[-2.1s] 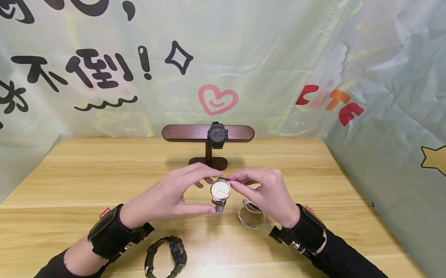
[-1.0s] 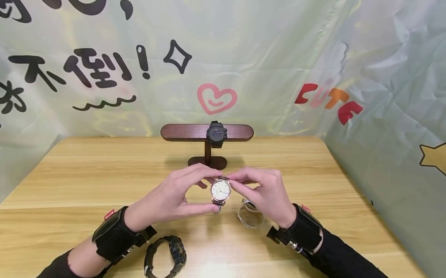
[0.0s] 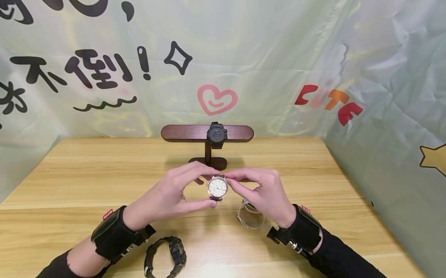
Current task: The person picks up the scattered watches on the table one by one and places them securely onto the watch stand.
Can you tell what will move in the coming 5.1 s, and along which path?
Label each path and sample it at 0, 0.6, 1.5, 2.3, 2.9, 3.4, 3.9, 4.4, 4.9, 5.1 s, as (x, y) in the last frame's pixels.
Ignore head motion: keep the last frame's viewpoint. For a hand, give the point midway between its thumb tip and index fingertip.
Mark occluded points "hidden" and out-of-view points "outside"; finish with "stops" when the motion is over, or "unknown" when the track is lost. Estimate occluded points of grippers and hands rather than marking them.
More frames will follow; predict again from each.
white-dial analog watch: (217, 188) (205, 172) (183, 150) (167, 138) (152, 134) (152, 133) (159, 133) (164, 132) stops
left hand: (222, 192) (209, 175) (186, 153) (169, 142) (155, 137) (156, 135) (163, 135) (167, 134) (170, 135) (171, 135)
right hand: (231, 180) (238, 168) (251, 141) (251, 135) stops

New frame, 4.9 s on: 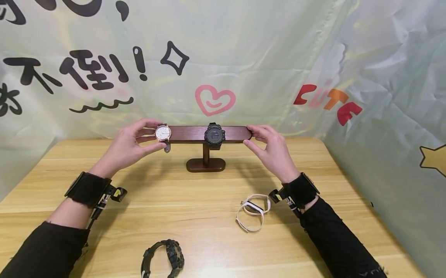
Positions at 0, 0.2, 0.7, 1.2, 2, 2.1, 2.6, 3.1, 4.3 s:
white-dial analog watch: (163, 134) (164, 134) (169, 134) (174, 133) (180, 134) (182, 134) (187, 134) (192, 134) (196, 133)
left hand: (167, 136) (168, 136) (173, 136) (178, 136) (183, 135) (185, 135) (192, 136) (196, 136) (200, 136)

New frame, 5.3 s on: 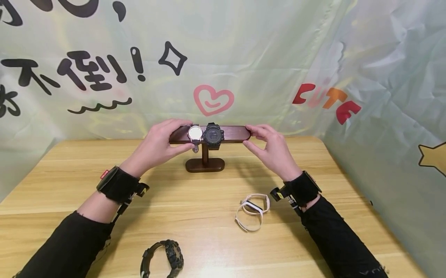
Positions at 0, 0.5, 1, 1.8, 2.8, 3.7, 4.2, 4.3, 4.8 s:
white fitness band: (249, 216) (249, 216) (249, 216) (249, 216) (249, 216) (248, 217) (245, 216) (244, 214) (235, 199)
left hand: (197, 135) (195, 136) (192, 139) (194, 154) (207, 180) (209, 188) (209, 190) stops
right hand: (249, 135) (249, 136) (249, 137) (253, 149) (257, 207) (253, 216) (251, 218) (249, 216) (240, 201)

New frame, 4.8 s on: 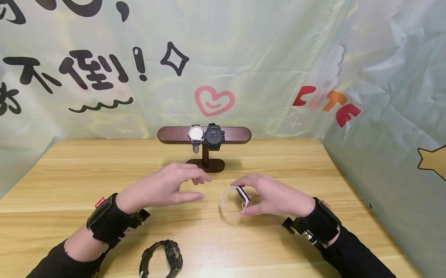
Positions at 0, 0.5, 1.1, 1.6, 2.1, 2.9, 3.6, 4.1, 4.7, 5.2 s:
white fitness band: (235, 199) (226, 193) (220, 189) (216, 185) (213, 184) (209, 174) (207, 169) (206, 168) (205, 169) (201, 166)
left hand: (211, 192) (212, 195) (211, 192) (210, 189) (211, 188) (209, 173) (208, 172) (209, 171) (210, 171) (205, 168)
right hand: (240, 202) (229, 194) (224, 191) (220, 187) (213, 187) (211, 176) (212, 171) (212, 170) (212, 170) (215, 168)

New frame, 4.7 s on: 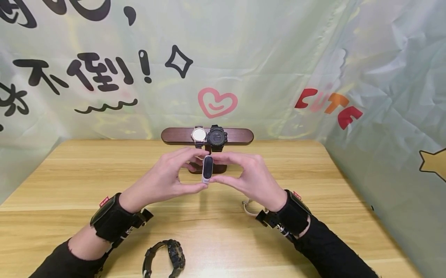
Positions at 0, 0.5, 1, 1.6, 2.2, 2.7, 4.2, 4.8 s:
white fitness band: (208, 169) (204, 166) (194, 157) (179, 146) (167, 138) (158, 135) (166, 137) (174, 137)
left hand: (212, 171) (208, 168) (198, 160) (184, 147) (170, 139) (160, 136) (171, 138) (179, 139)
right hand: (214, 170) (217, 168) (232, 153) (247, 142) (254, 140) stops

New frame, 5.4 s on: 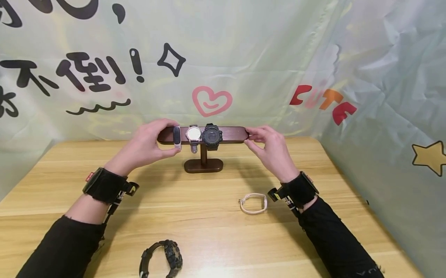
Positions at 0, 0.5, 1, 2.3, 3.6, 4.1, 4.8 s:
left hand: (182, 138) (185, 138) (187, 138) (187, 137) (181, 138) (179, 141) (180, 161)

